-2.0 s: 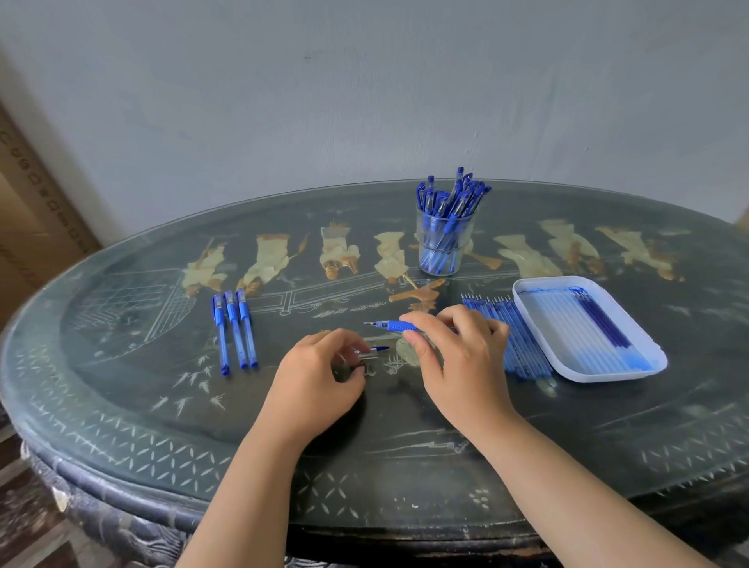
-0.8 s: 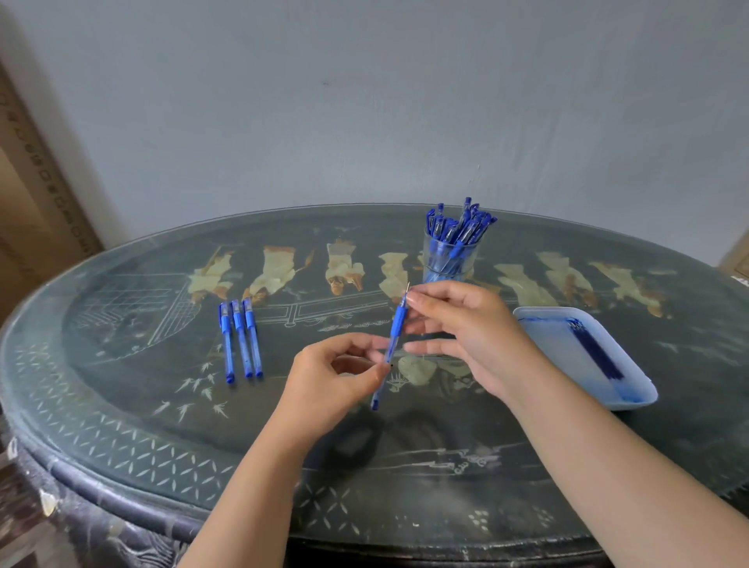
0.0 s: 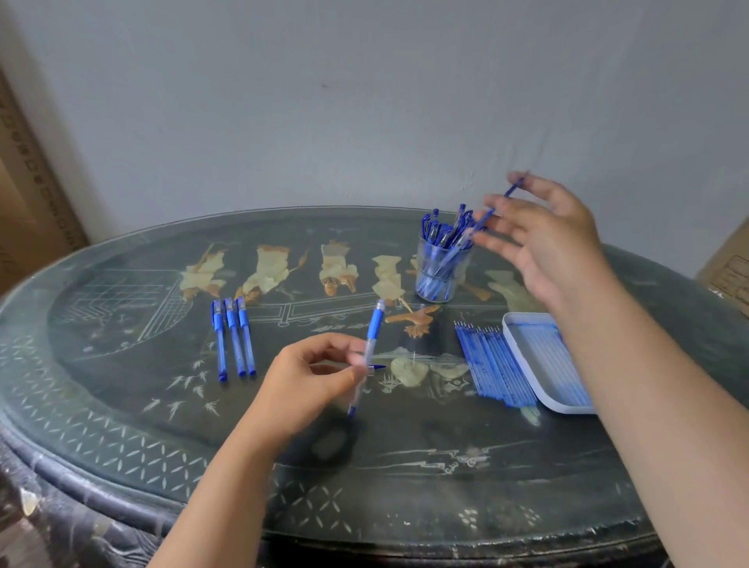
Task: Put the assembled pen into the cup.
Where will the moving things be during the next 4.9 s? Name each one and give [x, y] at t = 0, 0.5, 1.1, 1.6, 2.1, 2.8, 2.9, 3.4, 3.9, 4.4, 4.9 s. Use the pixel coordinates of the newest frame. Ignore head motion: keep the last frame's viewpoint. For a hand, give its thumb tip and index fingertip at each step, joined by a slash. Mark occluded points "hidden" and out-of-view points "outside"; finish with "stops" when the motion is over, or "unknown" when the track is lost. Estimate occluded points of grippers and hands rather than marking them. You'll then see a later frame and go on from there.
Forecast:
blue pen with clear barrel: [366, 357] [330, 340] [333, 343] [333, 343] [333, 344] [354, 353] [354, 354] [355, 355] [356, 356] [362, 358] [371, 375]
blue ink refill: [491, 212] [457, 341] [465, 357] [464, 358] [466, 360] [466, 360] [466, 360] [466, 360] [466, 360] hidden hidden
dark blue ink refill: hidden hidden hidden hidden hidden hidden hidden [565, 343] [559, 341] [452, 306] [416, 265]
left hand: [361, 374]/[370, 359] [332, 352]/[335, 336] [334, 354]/[336, 339] [334, 354]/[338, 339] [334, 355]/[338, 341] [354, 368]/[358, 352] [352, 368]/[358, 353] [351, 369]/[358, 353] [353, 369]/[359, 353] [363, 376]/[368, 356] [370, 397]/[379, 375]
right hand: [492, 210]/[504, 185] [453, 335]/[455, 309] [452, 344]/[456, 321] [452, 345]/[457, 322] [461, 323]/[466, 317] [596, 368]/[576, 353] [595, 367]/[579, 351] [592, 365]/[582, 359] [579, 354]/[574, 362] [448, 307]/[442, 299] [413, 263]/[410, 259]

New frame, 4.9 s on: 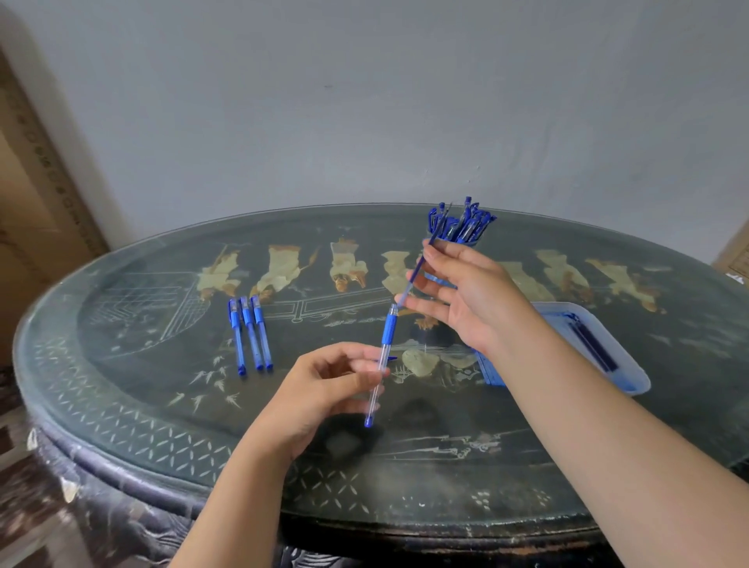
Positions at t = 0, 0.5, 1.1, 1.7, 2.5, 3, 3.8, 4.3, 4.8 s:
blue pen with clear barrel: [382, 365] [381, 370] [381, 371] [346, 349] [357, 356] stops
dark blue ink refill: [423, 258] [422, 269] [422, 272] [353, 294] hidden hidden hidden hidden hidden
small metal pen tip: hidden hidden hidden [370, 376] [388, 278] [372, 306] stops
left hand: [381, 386]/[389, 365] [381, 389]/[389, 368] [380, 390]/[388, 368] [345, 372]/[352, 351] [350, 381]/[360, 361] stops
right hand: [419, 256]/[416, 252] [420, 265]/[419, 258] [418, 268]/[418, 259] [373, 330]/[369, 325] [394, 273]/[391, 256] [372, 302]/[362, 293] [362, 297]/[377, 304] [367, 302]/[373, 309] [367, 299]/[363, 301]

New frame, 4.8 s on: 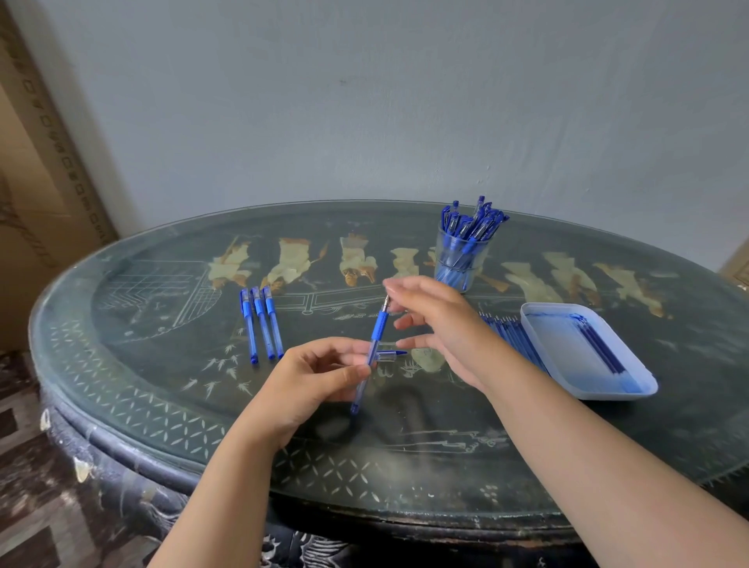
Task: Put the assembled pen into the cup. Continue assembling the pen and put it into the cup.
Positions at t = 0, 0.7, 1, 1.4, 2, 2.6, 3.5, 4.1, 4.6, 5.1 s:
blue pen with clear barrel: [371, 354] [371, 349] [367, 349] [373, 352] [370, 341] [367, 344] [468, 210] [463, 242] hidden hidden
clear and blue pen cap: [391, 354] [389, 353] [407, 318] [400, 263] [378, 291] [377, 293] [477, 180] hidden hidden hidden
left hand: [367, 374]/[375, 354] [367, 373]/[377, 352] [363, 371]/[373, 353] [374, 373]/[381, 353] [363, 370]/[374, 355] [360, 369]/[371, 356] [343, 315]/[345, 297] [347, 312]/[350, 295] [191, 329]/[195, 314] [195, 326]/[202, 312]
right hand: [384, 292]/[378, 295] [385, 360]/[374, 338] [399, 315]/[395, 310] [391, 260]/[390, 260] [371, 295]/[376, 293] [369, 297]/[374, 295] [477, 177]/[479, 170] [481, 192]/[477, 191] [299, 318]/[298, 329] [275, 316]/[280, 340]

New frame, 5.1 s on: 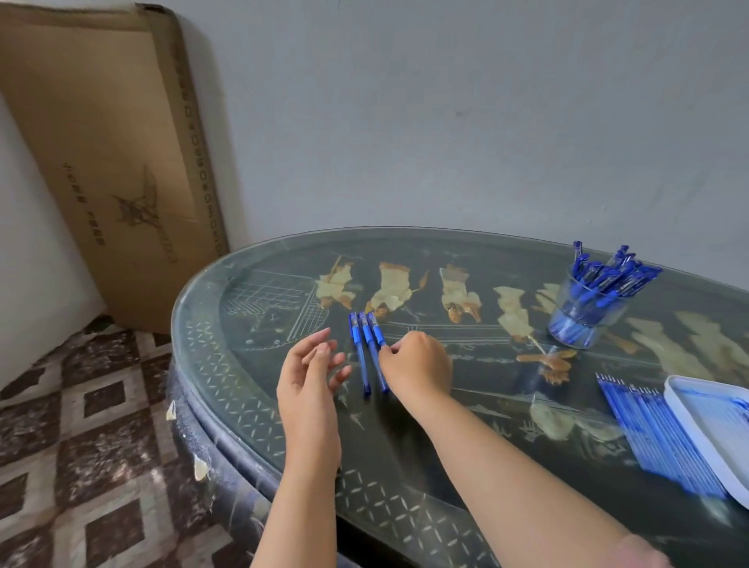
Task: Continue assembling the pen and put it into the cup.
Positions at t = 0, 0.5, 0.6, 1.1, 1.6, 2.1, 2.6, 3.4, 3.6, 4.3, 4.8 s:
blue pen with clear barrel: [382, 345] [437, 340] [471, 360] [567, 450] [572, 462] [575, 461] [584, 433] [571, 439] stops
clear and blue pen cap: [373, 322] [424, 308] [447, 328] [540, 445] [578, 468] [591, 475] [584, 467] [689, 512] stops
left hand: [322, 350]/[330, 337] [332, 352]/[341, 339] [368, 352]/[375, 335] [510, 444]/[522, 431] [528, 446]/[539, 455] [521, 430]/[518, 461] [509, 448]/[520, 441] [533, 417]/[525, 446] [548, 436]/[534, 423] [545, 429]/[535, 428] [539, 438]/[535, 412]
right hand: [384, 346]/[386, 372] [444, 350]/[440, 362] [480, 374]/[479, 380] [555, 458]/[545, 433] [568, 450]/[547, 443] [608, 446]/[573, 443] [591, 439]/[573, 424] [575, 442]/[560, 431] [575, 441]/[560, 427] stops

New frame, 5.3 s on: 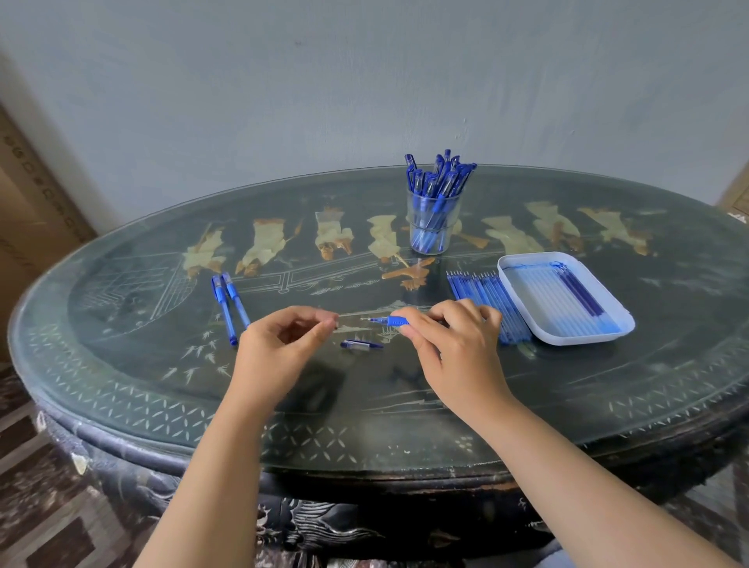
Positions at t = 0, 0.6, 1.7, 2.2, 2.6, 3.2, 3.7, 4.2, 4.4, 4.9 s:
blue pen with clear barrel: [410, 322] [409, 321] [385, 326] [366, 331] [318, 304] [320, 308] [321, 309] stops
small metal pen tip: [335, 319] [346, 352] hidden hidden [352, 350] stops
blue ink refill: [370, 320] [369, 319] [403, 271] [441, 176] [445, 285] [456, 306] stops
dark blue ink refill: hidden hidden hidden hidden hidden hidden hidden hidden [569, 279] [556, 286]
left hand: [332, 327]/[333, 322] [355, 358]/[348, 340] [381, 355]/[379, 344] [367, 348]/[364, 338] [323, 318]/[318, 311] [327, 319]/[320, 314] [328, 320]/[320, 314] stops
right hand: [408, 324]/[400, 315] [408, 325]/[401, 312] [413, 265]/[399, 265] [456, 174]/[461, 147] [442, 276]/[444, 259] [448, 295]/[450, 291] [448, 290]/[446, 282] [591, 293]/[575, 287] [597, 304]/[582, 295] [585, 302]/[579, 288]

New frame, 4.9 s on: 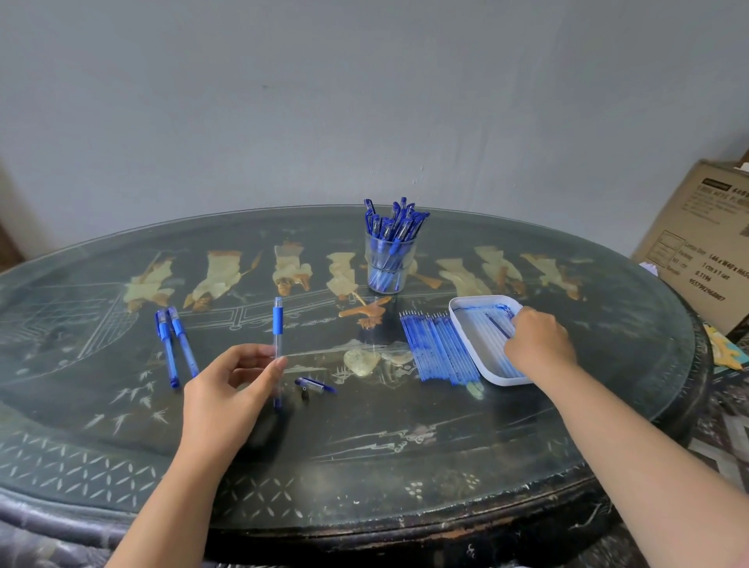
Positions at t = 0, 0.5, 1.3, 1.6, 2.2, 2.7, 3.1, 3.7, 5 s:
small metal pen tip: [304, 392] [304, 392] [304, 392] [304, 392] [304, 392] [301, 339] [284, 288] [281, 301] [281, 308]
dark blue ink refill: [501, 328] [375, 297] [323, 255] [322, 255] [273, 300] [278, 301] [287, 304] hidden hidden
right hand: [526, 344]/[521, 329] [373, 307]/[365, 293] [316, 266]/[315, 252] [322, 264]/[319, 249] [298, 368]/[289, 369] [302, 340]/[300, 339] [287, 290]/[279, 289] [274, 302]/[278, 306] [261, 307]/[289, 313]

